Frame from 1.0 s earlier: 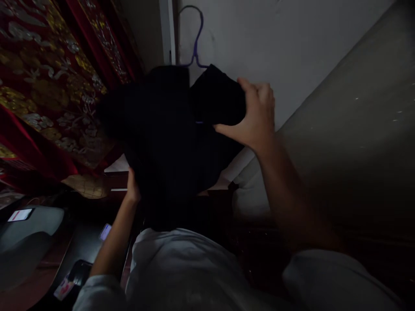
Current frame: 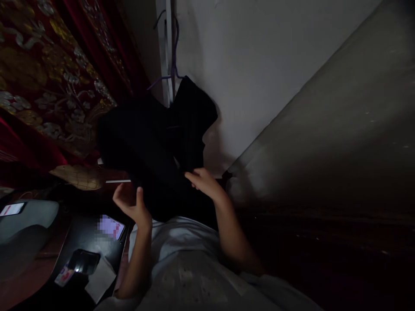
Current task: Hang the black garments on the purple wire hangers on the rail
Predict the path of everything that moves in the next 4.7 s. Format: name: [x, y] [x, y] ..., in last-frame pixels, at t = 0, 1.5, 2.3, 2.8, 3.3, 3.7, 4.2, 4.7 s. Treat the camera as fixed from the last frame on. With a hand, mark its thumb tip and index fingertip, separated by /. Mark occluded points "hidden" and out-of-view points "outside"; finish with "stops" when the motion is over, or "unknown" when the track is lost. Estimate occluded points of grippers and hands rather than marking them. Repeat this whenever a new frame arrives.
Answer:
black garment: [165, 151] [181, 142] [163, 131] [168, 134] [177, 158] [187, 168] [197, 189] [182, 177]
left hand: [143, 186]/[130, 184] [184, 187]/[184, 189] [188, 150]/[190, 149] [108, 83]/[116, 94] unknown
right hand: [183, 172]/[191, 181] [185, 180]/[185, 186] [184, 100]/[185, 117] [180, 128]/[184, 137] [188, 163]/[198, 172] [180, 171]/[183, 158] [220, 172]/[232, 173] [178, 118]/[180, 124]

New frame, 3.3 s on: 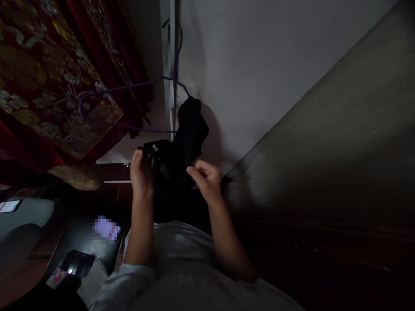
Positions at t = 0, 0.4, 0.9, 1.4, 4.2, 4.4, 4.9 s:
black garment: [176, 164] [186, 175] [195, 197] [180, 183] [201, 169] [179, 189] [156, 189]
purple wire hanger: [162, 97] [162, 97] [162, 97] [162, 97] [189, 91] [175, 113] [152, 149]
right hand: [187, 169]/[196, 179] [178, 177]/[182, 164] [218, 181]/[230, 183] [178, 124]/[180, 130] [265, 170]/[241, 161] [185, 223]/[197, 222] [161, 220]/[147, 204]

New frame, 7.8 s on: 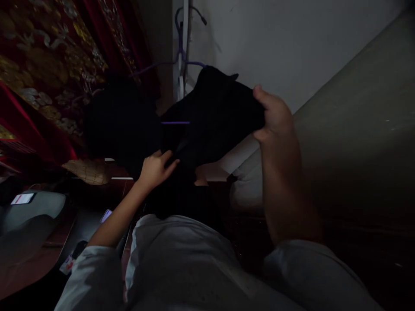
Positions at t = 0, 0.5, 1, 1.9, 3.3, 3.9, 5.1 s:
black garment: [178, 138] [180, 146] [178, 147] [173, 144] [180, 158] [187, 183] [176, 167]
purple wire hanger: [178, 82] [178, 82] [178, 82] [178, 82] [178, 82] [178, 82] [178, 98]
left hand: [175, 162]/[170, 160] [175, 183]/[164, 172] [180, 185]/[181, 178] [179, 184]/[178, 187] [146, 159]/[154, 163] [172, 162]/[172, 165] [139, 165]/[134, 167]
right hand: [254, 85]/[246, 97] [245, 139]/[251, 136] [178, 174]/[190, 185] [191, 99]/[193, 113] [180, 175]/[186, 186] [206, 156]/[201, 157] [199, 114]/[203, 120]

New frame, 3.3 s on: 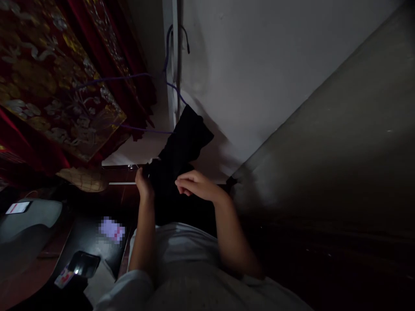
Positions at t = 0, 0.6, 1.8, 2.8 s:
black garment: [176, 164] [185, 189] [173, 173] [177, 165]
purple wire hanger: [156, 95] [156, 95] [173, 103] [182, 103]
left hand: [143, 165]/[151, 169] [168, 168]/[168, 171] [135, 172]/[130, 174] [138, 113]/[141, 113]
right hand: [176, 182]/[182, 193] [203, 161]/[198, 162] [195, 119]/[199, 125] [205, 125]/[214, 134]

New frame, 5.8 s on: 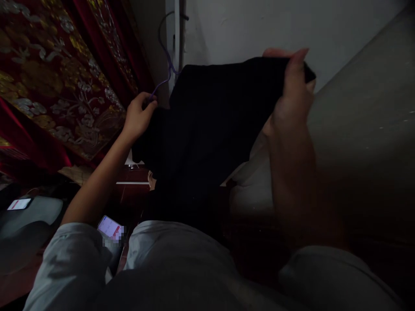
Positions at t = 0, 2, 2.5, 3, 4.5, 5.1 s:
black garment: [204, 130] [175, 155] [170, 151] [171, 152] [181, 150] [189, 156]
purple wire hanger: [169, 79] [185, 96] stops
right hand: [302, 42]/[261, 56] [217, 142]/[225, 96] [180, 175]/[184, 182] [180, 181]/[181, 188] [189, 112]/[187, 126] [192, 120]/[190, 132]

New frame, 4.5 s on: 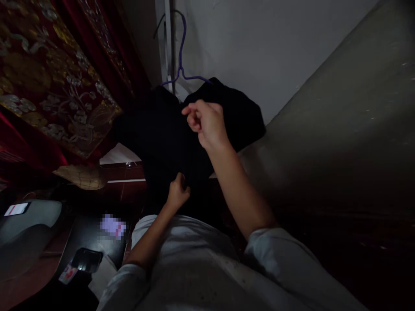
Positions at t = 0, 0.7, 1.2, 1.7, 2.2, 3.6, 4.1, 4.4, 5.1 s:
black garment: [178, 143] [187, 147] [180, 149] [180, 179] [192, 175] [197, 174] [189, 168] [187, 166] [183, 169]
purple wire hanger: [181, 85] [181, 85] [181, 85] [181, 85] [181, 85] [209, 88] [214, 83] [209, 88] [207, 90]
left hand: [188, 188]/[187, 180] [190, 91]/[179, 96] [117, 159]/[126, 160] [169, 161]/[171, 163] [174, 189]/[167, 189] [181, 184]/[180, 187] [149, 155]/[147, 152] [137, 139]/[140, 137] [135, 132]/[133, 112]
right hand: [184, 102]/[182, 117] [187, 110]/[186, 123] [192, 168]/[190, 176] [170, 181]/[172, 163] [204, 137]/[203, 142] [221, 119]/[233, 126] [224, 117]/[237, 123] [220, 119]/[233, 127] [214, 123]/[228, 132]

